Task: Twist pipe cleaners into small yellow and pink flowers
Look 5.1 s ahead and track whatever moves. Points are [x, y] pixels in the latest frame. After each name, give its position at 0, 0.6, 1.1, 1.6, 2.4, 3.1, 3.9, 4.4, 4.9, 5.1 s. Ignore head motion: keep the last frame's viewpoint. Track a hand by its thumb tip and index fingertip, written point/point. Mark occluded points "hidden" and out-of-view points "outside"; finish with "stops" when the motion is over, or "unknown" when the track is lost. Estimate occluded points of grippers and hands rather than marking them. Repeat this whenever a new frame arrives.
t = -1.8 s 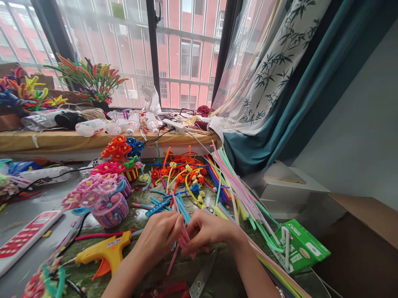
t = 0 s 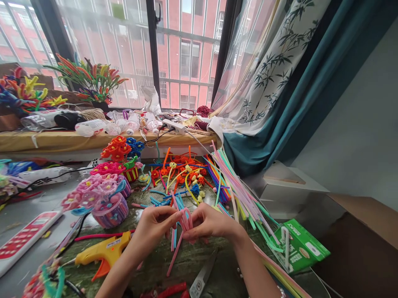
bundle of folded pink pipe cleaners: [186, 221] [185, 221] [185, 224] [184, 224] [180, 225] [181, 222] [180, 225] [179, 225] [179, 215] [180, 221]
left hand: [184, 215]/[181, 227] [184, 214]/[181, 224] [185, 218]/[182, 227] [184, 216]/[183, 224] [182, 213]/[180, 223] [180, 214]/[181, 219] [181, 215]/[180, 221] [180, 212]/[179, 220] [184, 213]/[178, 223] [185, 215]/[181, 219]
right hand: [183, 239]/[190, 242] [181, 238]/[190, 241] [181, 242]/[189, 245] [181, 243]/[190, 245] [183, 239]/[190, 241] [187, 234]/[190, 238] [186, 238]/[193, 242] [186, 238]/[190, 241] [177, 231]/[186, 235] [180, 237]/[190, 237]

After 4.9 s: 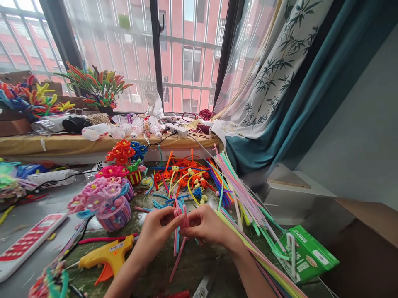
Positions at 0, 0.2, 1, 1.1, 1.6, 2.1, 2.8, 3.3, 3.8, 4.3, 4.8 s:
bundle of folded pink pipe cleaners: [182, 219] [183, 225] [194, 212] [194, 212] [194, 212] [198, 210] [196, 206] [193, 210] [192, 211] [194, 209] [194, 208]
single pink pipe cleaner: [178, 259] [178, 259] [178, 259] [188, 242] [180, 220] [174, 211] [171, 197] [168, 200] [169, 202] [168, 202] [166, 201]
left hand: [187, 218]/[180, 227] [188, 219]/[184, 223] [185, 245]/[182, 249] [185, 245]/[184, 252] [174, 219]/[172, 227] [176, 211]/[173, 213] [163, 199]/[162, 199] [161, 202]/[164, 204] [160, 204]/[163, 207] [158, 204]/[160, 206] [158, 204]/[160, 205]
right hand: [180, 235]/[189, 239] [183, 241]/[193, 242] [191, 217]/[197, 227] [192, 216]/[197, 226] [190, 215]/[195, 225] [192, 208]/[198, 221] [192, 208]/[192, 217] [189, 212]/[188, 222] [191, 213]/[191, 224] [191, 210]/[190, 221] [191, 209]/[190, 220]

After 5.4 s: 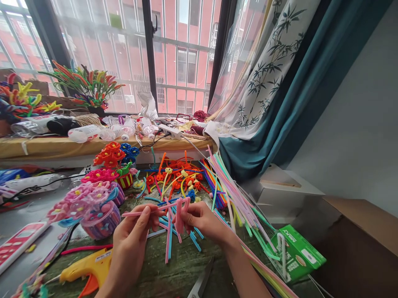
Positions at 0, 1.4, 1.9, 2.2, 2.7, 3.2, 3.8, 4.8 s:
bundle of folded pink pipe cleaners: [181, 215] [178, 215] [177, 206] [189, 200] [172, 208] [173, 209] [174, 212] [168, 213]
single pink pipe cleaner: [155, 209] [156, 212] [156, 209] [174, 210] [167, 217] [165, 220] [167, 218] hidden
left hand: [152, 213]/[155, 211] [156, 211]/[159, 213] [155, 212]/[159, 210] [167, 213]/[171, 213] [171, 222]/[171, 204] [172, 223]/[175, 207] [171, 220]/[175, 213] [169, 218]/[168, 222]
right hand: [180, 214]/[177, 227] [176, 211]/[179, 226] [175, 215]/[176, 204] [186, 199]/[185, 207] [174, 212]/[173, 213] [174, 211]/[173, 211] [177, 208]/[179, 216] [167, 220]/[165, 213]

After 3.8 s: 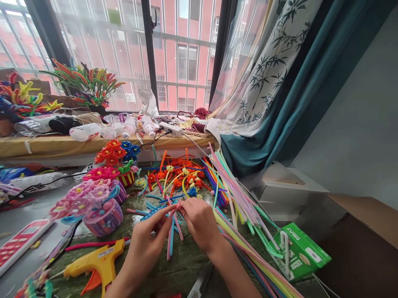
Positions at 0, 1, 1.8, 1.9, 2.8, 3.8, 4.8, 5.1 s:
left hand: [172, 217]/[176, 211] [170, 216]/[169, 219] [167, 215]/[167, 218] [168, 215]/[168, 216] [172, 218]/[170, 217] [172, 217]/[172, 213] stops
right hand: [178, 206]/[180, 213] [168, 218]/[166, 210] [170, 214]/[167, 217] [171, 213]/[168, 217] [165, 216]/[168, 222] [166, 222]/[172, 230] [167, 226]/[174, 232] [168, 224]/[175, 233]

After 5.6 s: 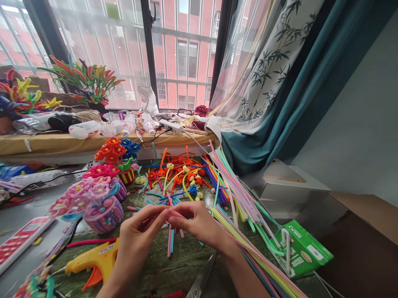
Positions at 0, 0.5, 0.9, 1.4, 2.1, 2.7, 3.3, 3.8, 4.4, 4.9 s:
bundle of folded pink pipe cleaners: [175, 215] [175, 227] [173, 226] [173, 218] [173, 213] [175, 213] [173, 215] [173, 213] [170, 210] [171, 208]
single pink pipe cleaner: hidden hidden hidden hidden hidden hidden hidden [141, 283] [148, 271] [151, 268]
left hand: [170, 216]/[171, 212] [171, 217]/[170, 212] [170, 215]/[170, 213] [170, 215]/[170, 212] [167, 213]/[171, 205] [170, 218]/[174, 210] [175, 221]/[177, 203] [171, 214]/[173, 203] stops
right hand: [168, 221]/[167, 226] [170, 216]/[178, 232] [171, 216]/[175, 231] [162, 219]/[167, 224] [164, 224]/[170, 220] [173, 213]/[173, 220] [171, 210]/[173, 220] [168, 219]/[169, 212] [169, 214]/[172, 215] [173, 210]/[173, 215]

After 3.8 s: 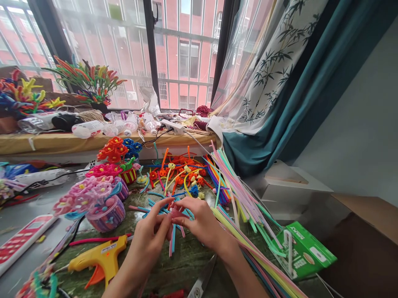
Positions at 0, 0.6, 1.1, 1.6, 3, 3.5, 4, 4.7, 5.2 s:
bundle of folded pink pipe cleaners: [175, 213] [172, 210] [173, 208] [175, 210] [175, 214] [176, 222] [180, 219] [183, 226] [180, 217]
single pink pipe cleaner: [144, 281] [150, 270] [153, 267] [164, 259] hidden [156, 264] [157, 265] hidden hidden
left hand: [173, 214]/[175, 202] [173, 211]/[173, 202] [173, 212]/[174, 202] [174, 219]/[177, 204] [165, 225]/[177, 218] [185, 229]/[178, 241] [181, 227]/[181, 231] [174, 235]/[181, 231] [183, 222]/[175, 237]
right hand: [170, 218]/[171, 212] [171, 213]/[174, 214] [175, 209]/[175, 214] [175, 211]/[174, 216] [183, 216]/[177, 223] [187, 214]/[180, 228] [183, 215]/[180, 225] [182, 226]/[181, 235] [184, 216]/[178, 227]

